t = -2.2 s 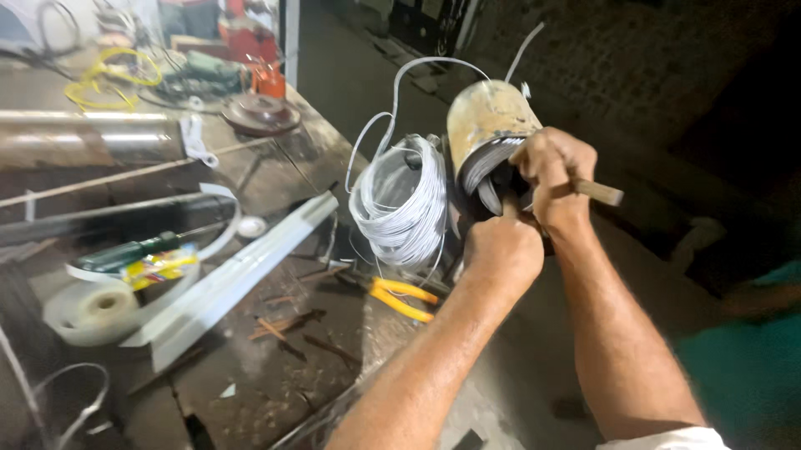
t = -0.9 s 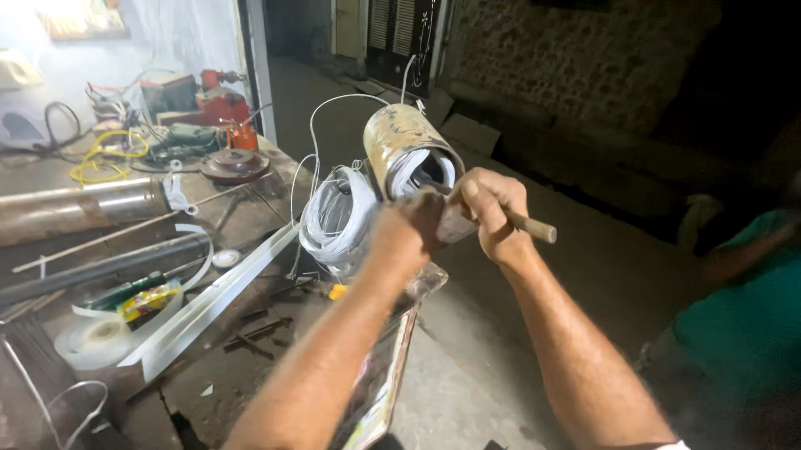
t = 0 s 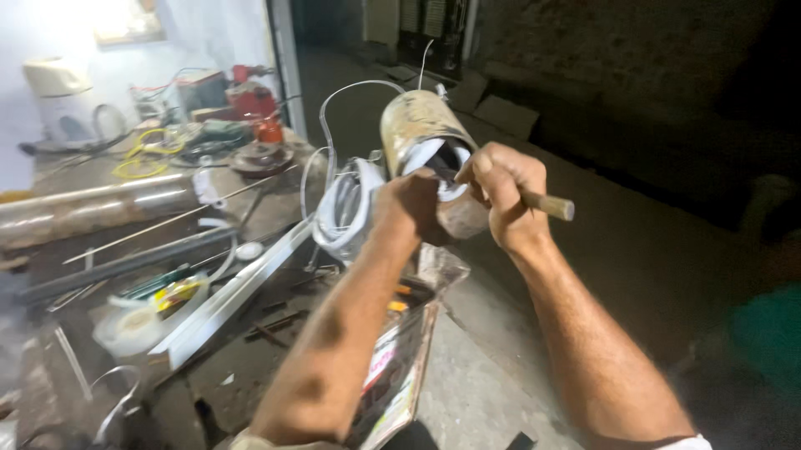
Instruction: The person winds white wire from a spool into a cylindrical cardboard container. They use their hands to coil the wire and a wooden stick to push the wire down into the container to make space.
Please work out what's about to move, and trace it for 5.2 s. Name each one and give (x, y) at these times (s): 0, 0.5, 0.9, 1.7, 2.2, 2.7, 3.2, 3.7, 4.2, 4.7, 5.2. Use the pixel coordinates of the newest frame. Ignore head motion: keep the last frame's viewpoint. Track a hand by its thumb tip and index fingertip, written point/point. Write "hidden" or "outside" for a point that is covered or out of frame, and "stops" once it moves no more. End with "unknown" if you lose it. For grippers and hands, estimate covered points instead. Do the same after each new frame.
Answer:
wooden stick: (507, 190) (572, 226) (639, 244) (715, 306) (722, 349) (580, 264) (562, 246) (551, 224) (606, 278) (596, 258) (588, 256)
worn beige cylindrical casing: (425, 140) (432, 143) (449, 146) (470, 156) (459, 172) (435, 173) (437, 163) (445, 164) stops
coil of white wire: (345, 210) (344, 211) (361, 171) (540, 179) (515, 195) stops
left hand: (439, 223)/(426, 195) (402, 213)/(400, 183) (365, 185)/(356, 155) (557, 206)/(511, 135) (454, 215)/(455, 141) (435, 208)/(387, 166) (442, 217)/(401, 186) (448, 202)/(409, 188) (442, 209)/(417, 185) (430, 210)/(409, 192) (434, 214)/(408, 196)
right hand: (482, 159)/(464, 183) (576, 206)/(531, 210) (754, 277)/(665, 271) outside/(726, 307) outside/(792, 398) (627, 242)/(571, 243) (580, 214)/(520, 213) (577, 187)/(513, 205) (658, 258)/(584, 272) (655, 235)/(576, 257) (642, 245)/(579, 262)

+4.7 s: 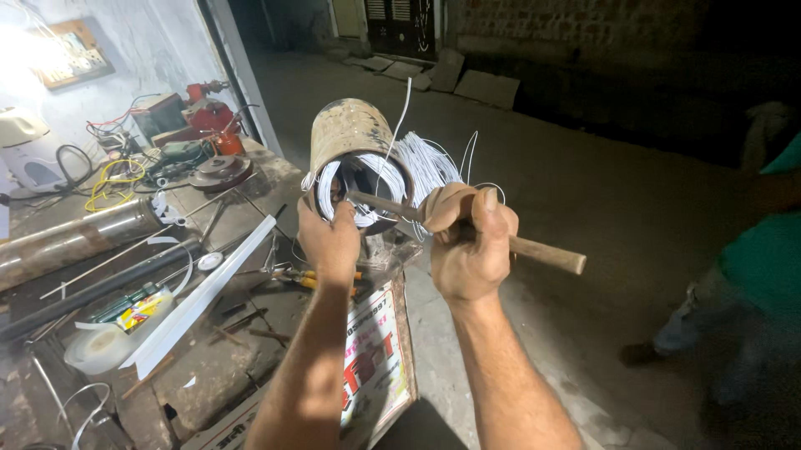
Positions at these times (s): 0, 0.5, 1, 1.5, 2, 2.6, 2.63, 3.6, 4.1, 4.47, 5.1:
wooden stick: (453, 228) (445, 227) (422, 213) (423, 265) (343, 261) (346, 221) (351, 220) (406, 248) (385, 276) (384, 273) (430, 274)
worn beige cylindrical casing: (357, 159) (361, 160) (349, 158) (329, 163) (320, 164) (310, 163) (312, 162) (348, 154) (344, 154) (344, 154) (353, 153)
left hand: (343, 203)/(324, 189) (348, 206)/(323, 193) (346, 198)/(287, 182) (402, 234)/(349, 176) (385, 275)/(388, 263) (341, 218)/(283, 179) (341, 216)/(285, 178) (374, 220)/(331, 162) (368, 221)/(327, 163) (367, 223)/(329, 165) (385, 218)/(345, 162)
right hand: (495, 197)/(443, 229) (484, 209)/(443, 234) (424, 194)/(410, 218) (403, 423)/(442, 343) (379, 331)/(384, 311) (316, 218)/(351, 230) (320, 224)/(357, 234) (388, 266)/(394, 266) (347, 304)/(375, 302) (351, 311)/(370, 304) (407, 327)/(427, 317)

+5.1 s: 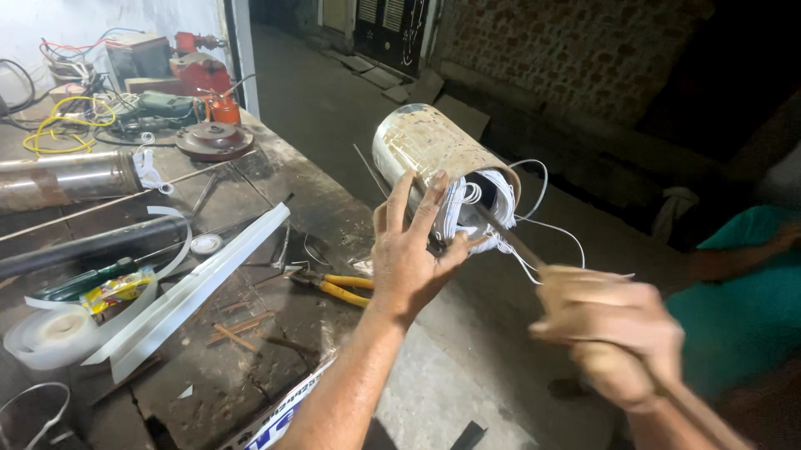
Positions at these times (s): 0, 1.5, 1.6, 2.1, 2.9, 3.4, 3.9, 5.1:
wooden stick: (588, 323) (634, 325) (609, 305) (547, 290) (490, 220) (499, 222) (528, 266) (535, 283)
worn beige cylindrical casing: (443, 165) (442, 142) (447, 142) (429, 140) (427, 140) (434, 140) (425, 148) (434, 145)
left hand: (466, 240)/(446, 174) (432, 137)/(423, 113) (429, 155)/(414, 112) (413, 185)/(370, 128) (401, 172)/(380, 124) (410, 161)/(390, 124) (403, 167)/(385, 123) (404, 167)/(389, 133)
right hand: (570, 380)/(569, 367) (731, 379)/(638, 341) (684, 341)/(598, 315) (595, 296)/(542, 275) (522, 210)/(493, 192) (542, 219)/(500, 222) (576, 293)/(514, 284) (586, 317)/(520, 298)

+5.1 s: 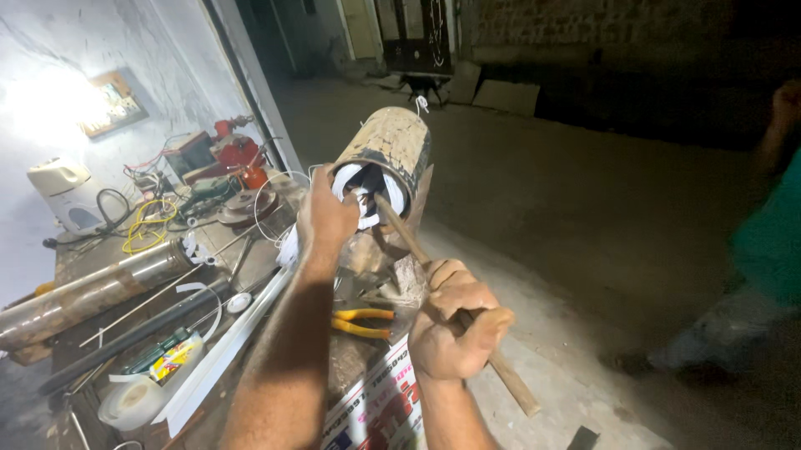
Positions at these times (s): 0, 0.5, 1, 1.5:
wooden stick: (444, 290) (413, 248) (396, 218) (413, 260)
right hand: (501, 316)/(438, 308) (452, 248)/(413, 248) (410, 191)/(382, 199) (460, 266)/(416, 264)

